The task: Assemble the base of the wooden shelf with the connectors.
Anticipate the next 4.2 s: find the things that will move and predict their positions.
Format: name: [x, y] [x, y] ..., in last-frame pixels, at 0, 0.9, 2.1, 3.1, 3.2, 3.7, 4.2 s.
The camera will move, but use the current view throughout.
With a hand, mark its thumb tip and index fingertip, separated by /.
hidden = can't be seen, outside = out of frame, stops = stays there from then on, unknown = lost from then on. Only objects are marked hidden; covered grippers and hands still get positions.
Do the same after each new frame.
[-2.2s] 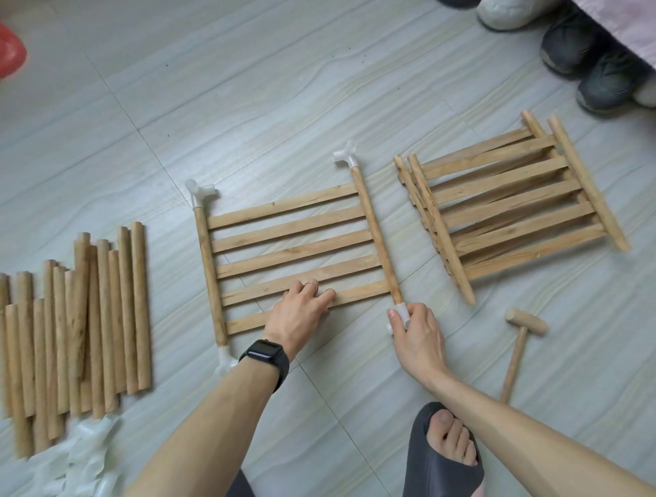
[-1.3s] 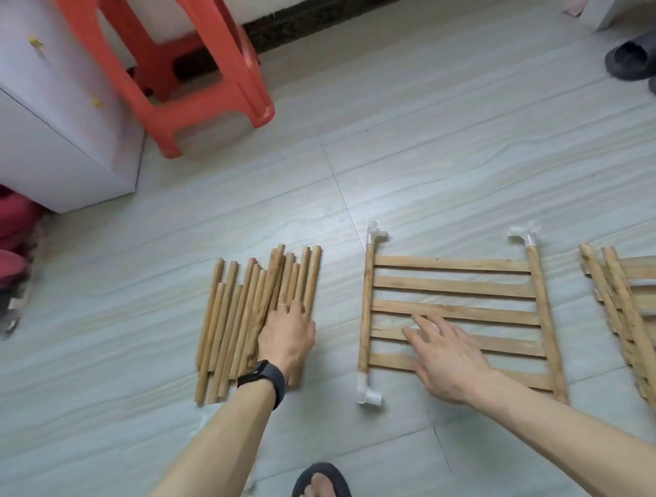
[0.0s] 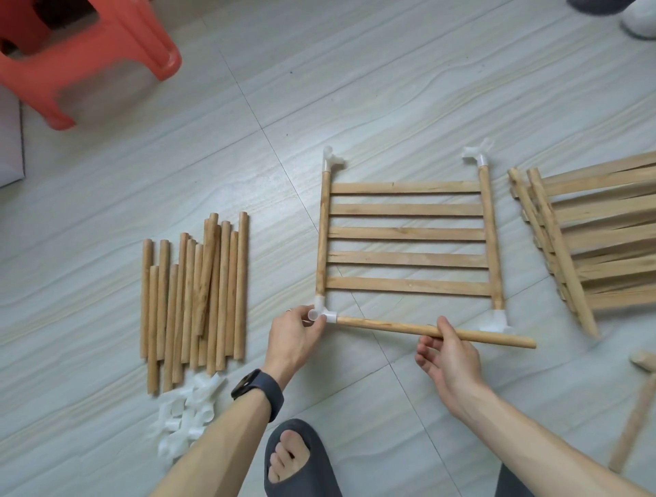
wooden dowel rod: [435, 331] [419, 322] [404, 318] [405, 314] [404, 316] [396, 316] [386, 316]
white plastic corner connector: [497, 323] [497, 323] [493, 326] [508, 352] [516, 346] [486, 336] [481, 340]
white plastic corner connector: [331, 160] [331, 160] [342, 152] [356, 147] stops
left hand: [321, 314]/[319, 318] [321, 307]/[313, 306] [440, 328]/[409, 320] [438, 327]/[410, 318] [439, 329]/[410, 320] [434, 329]/[406, 321] [421, 288]/[426, 274]
right hand: [437, 317]/[427, 332] [410, 310]/[401, 323] [485, 325]/[480, 330] [509, 327]/[493, 341] [522, 319]/[502, 336] [493, 307]/[478, 330] [485, 327]/[470, 326]

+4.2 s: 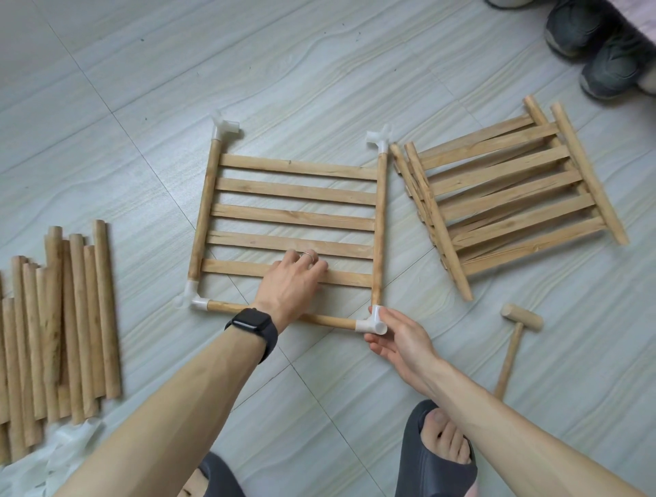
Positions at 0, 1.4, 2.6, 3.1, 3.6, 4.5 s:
slatted wooden shelf panel: [293, 218] [276, 200] [280, 232] [273, 231] [268, 227] [270, 216]
wooden dowel rod: [282, 316] [269, 308] [311, 329] [296, 331] [293, 325] [299, 303]
white plastic corner connector: [373, 324] [378, 301] [404, 291] [390, 308] [386, 302] [395, 277]
white plastic corner connector: [223, 127] [197, 134] [168, 182] [171, 165] [162, 164] [160, 161]
left hand: [315, 280]/[320, 264] [373, 238]/[372, 240] [330, 334]/[318, 269] [297, 332]/[302, 272] [254, 336]/[239, 292] [253, 315]/[240, 287]
right hand: [378, 309]/[365, 310] [382, 278]/[360, 281] [403, 267]/[383, 275] [330, 319]/[319, 264] [348, 312]/[326, 265] [348, 295]/[336, 267]

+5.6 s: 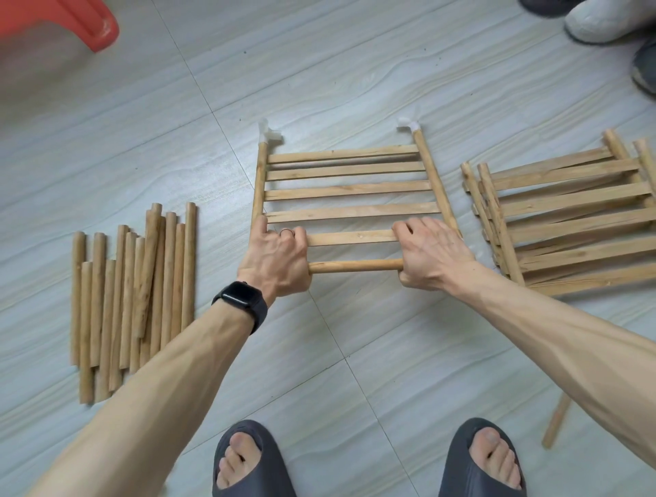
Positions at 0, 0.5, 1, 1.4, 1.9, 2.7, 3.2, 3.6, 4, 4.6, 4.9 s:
slatted wooden shelf panel: [348, 191] [345, 221] [351, 231] [358, 282] [353, 280] [357, 233] stops
wooden dowel rod: [355, 266] [371, 303] [390, 310] [446, 290] [439, 256] [382, 163] [348, 153] stops
white plastic corner connector: [472, 252] [464, 263] [462, 268] [451, 213] [417, 185] [313, 142] [274, 159] stops
white plastic corner connector: [268, 133] [248, 174] [242, 193] [259, 348] [284, 380] [410, 349] [423, 331] [434, 317] [444, 303] stops
left hand: [299, 253]/[292, 250] [332, 315]/[316, 284] [309, 289]/[279, 251] [287, 288]/[285, 278] [292, 307]/[319, 290] [280, 287]/[278, 258] [275, 282]/[282, 263] [201, 322]/[202, 310] [164, 387]/[149, 380] [165, 357]/[145, 359] [156, 362]/[147, 366]
right hand: [406, 263]/[405, 242] [425, 290]/[404, 248] [372, 301]/[386, 301] [418, 267]/[435, 265] [364, 280]/[387, 246] [402, 307]/[362, 273] [398, 280]/[386, 273] [356, 278]/[346, 268] [324, 304]/[290, 273] [323, 310]/[289, 274] [320, 312]/[289, 274]

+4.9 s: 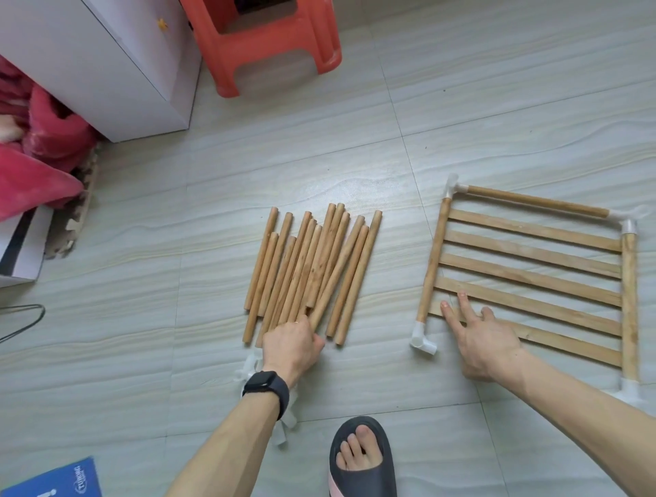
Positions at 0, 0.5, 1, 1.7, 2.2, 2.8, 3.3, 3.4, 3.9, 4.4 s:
slatted wooden shelf panel: [530, 280] [530, 280] [530, 280] [530, 280] [530, 280] [530, 280] [533, 266] [533, 266] [541, 271] [534, 269]
wooden dowel rod: [538, 202] [538, 202] [538, 202] [538, 202] [538, 202] [538, 202] [543, 192] [544, 192] [559, 198] [549, 197]
wooden dowel rod: [336, 275] [429, 270] [549, 401] [556, 395] [563, 381] [538, 375] [527, 363] [527, 363] [528, 357] [531, 363]
white plastic corner connector: [453, 188] [453, 188] [453, 188] [453, 188] [453, 188] [453, 188] [460, 177] [461, 177] [477, 180] [472, 182]
white plastic corner connector: [628, 392] [628, 392] [628, 392] [628, 392] [628, 392] [628, 392] [629, 384] [629, 384] [618, 387] [609, 390]
left hand: [311, 332]/[303, 332] [365, 302]/[368, 296] [429, 336]/[412, 316] [414, 329]/[410, 327] [417, 329]/[416, 331] [428, 354]/[424, 297] [420, 329]/[438, 289] [421, 330]/[437, 290] [455, 340]/[463, 291] [548, 328]/[540, 316]
right hand: [469, 346]/[443, 298] [461, 328]/[467, 311] [489, 383]/[500, 384] [493, 376]/[503, 379] [495, 377]/[516, 377] [464, 363]/[471, 341] [466, 353]/[481, 294] [466, 348]/[480, 296] [574, 353]/[602, 334] [616, 373]/[616, 381]

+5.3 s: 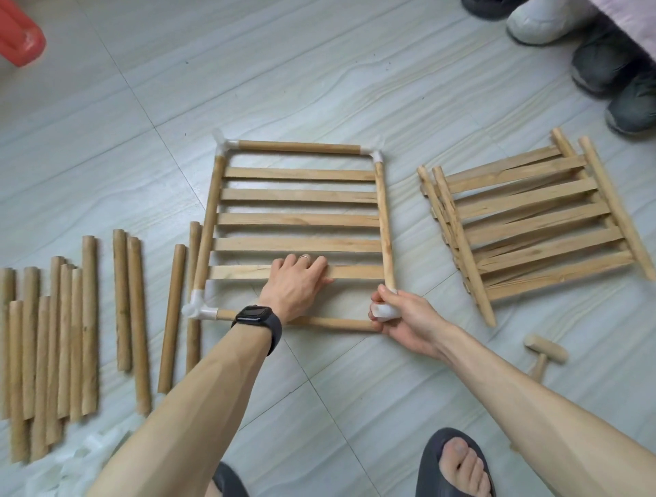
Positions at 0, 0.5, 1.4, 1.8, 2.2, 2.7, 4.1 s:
slatted wooden shelf panel: [297, 220] [289, 199] [278, 217] [278, 217] [278, 217] [276, 216] [295, 219]
wooden dowel rod: [299, 148] [270, 131] [271, 142] [271, 142] [271, 142] [271, 141] [289, 141]
wooden dowel rod: [299, 321] [315, 295] [294, 310] [285, 309] [285, 313] [278, 309] [294, 318]
white plastic corner connector: [223, 144] [199, 150] [195, 149] [195, 149] [195, 149] [197, 147] [214, 151]
white plastic corner connector: [385, 309] [378, 341] [394, 296] [385, 303] [377, 308] [369, 302] [389, 308]
left hand: [328, 275]/[315, 269] [334, 244]/[319, 242] [343, 305]/[338, 297] [334, 307]/[331, 300] [339, 311]/[334, 305] [322, 278]/[323, 249] [347, 328]/[370, 251]
right hand: [376, 287]/[375, 298] [355, 324]/[372, 332] [396, 278]/[383, 291] [382, 284]/[375, 293] [373, 287]/[365, 297] [373, 295]/[367, 297] [391, 287]/[381, 293]

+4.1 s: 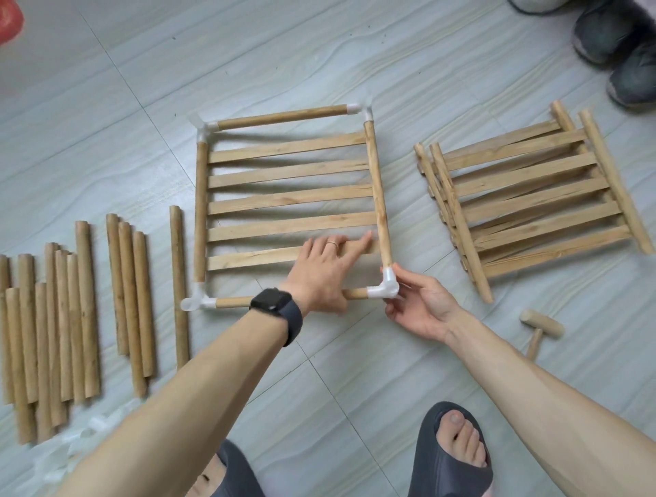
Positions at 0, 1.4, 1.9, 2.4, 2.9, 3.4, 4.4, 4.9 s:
slatted wooden shelf panel: [290, 199] [294, 191] [301, 184] [314, 181] [335, 206] [341, 209] [323, 214] [300, 208]
wooden dowel rod: [282, 117] [276, 124] [286, 118] [294, 114] [297, 137] [304, 137] [295, 141] [281, 137]
wooden dowel rod: [292, 298] [311, 276] [320, 267] [337, 263] [380, 289] [383, 295] [350, 302] [322, 294]
white plastic corner connector: [204, 128] [195, 130] [205, 124] [213, 123] [222, 158] [228, 151] [216, 151] [201, 146]
white plastic corner connector: [386, 287] [419, 247] [426, 238] [443, 231] [461, 247] [463, 258] [441, 273] [420, 268]
left hand: [345, 308]/[367, 230] [281, 279]/[259, 253] [294, 269]/[267, 246] [312, 275]/[287, 240] [264, 240]/[272, 257] [270, 238]/[277, 255] [240, 237]/[249, 259] [293, 298]/[290, 252]
right hand: [388, 266]/[379, 272] [356, 270]/[354, 242] [370, 258]/[362, 228] [388, 257]/[374, 226] [352, 318]/[341, 260] [316, 323]/[305, 283] [345, 310]/[333, 259] [363, 291]/[358, 255]

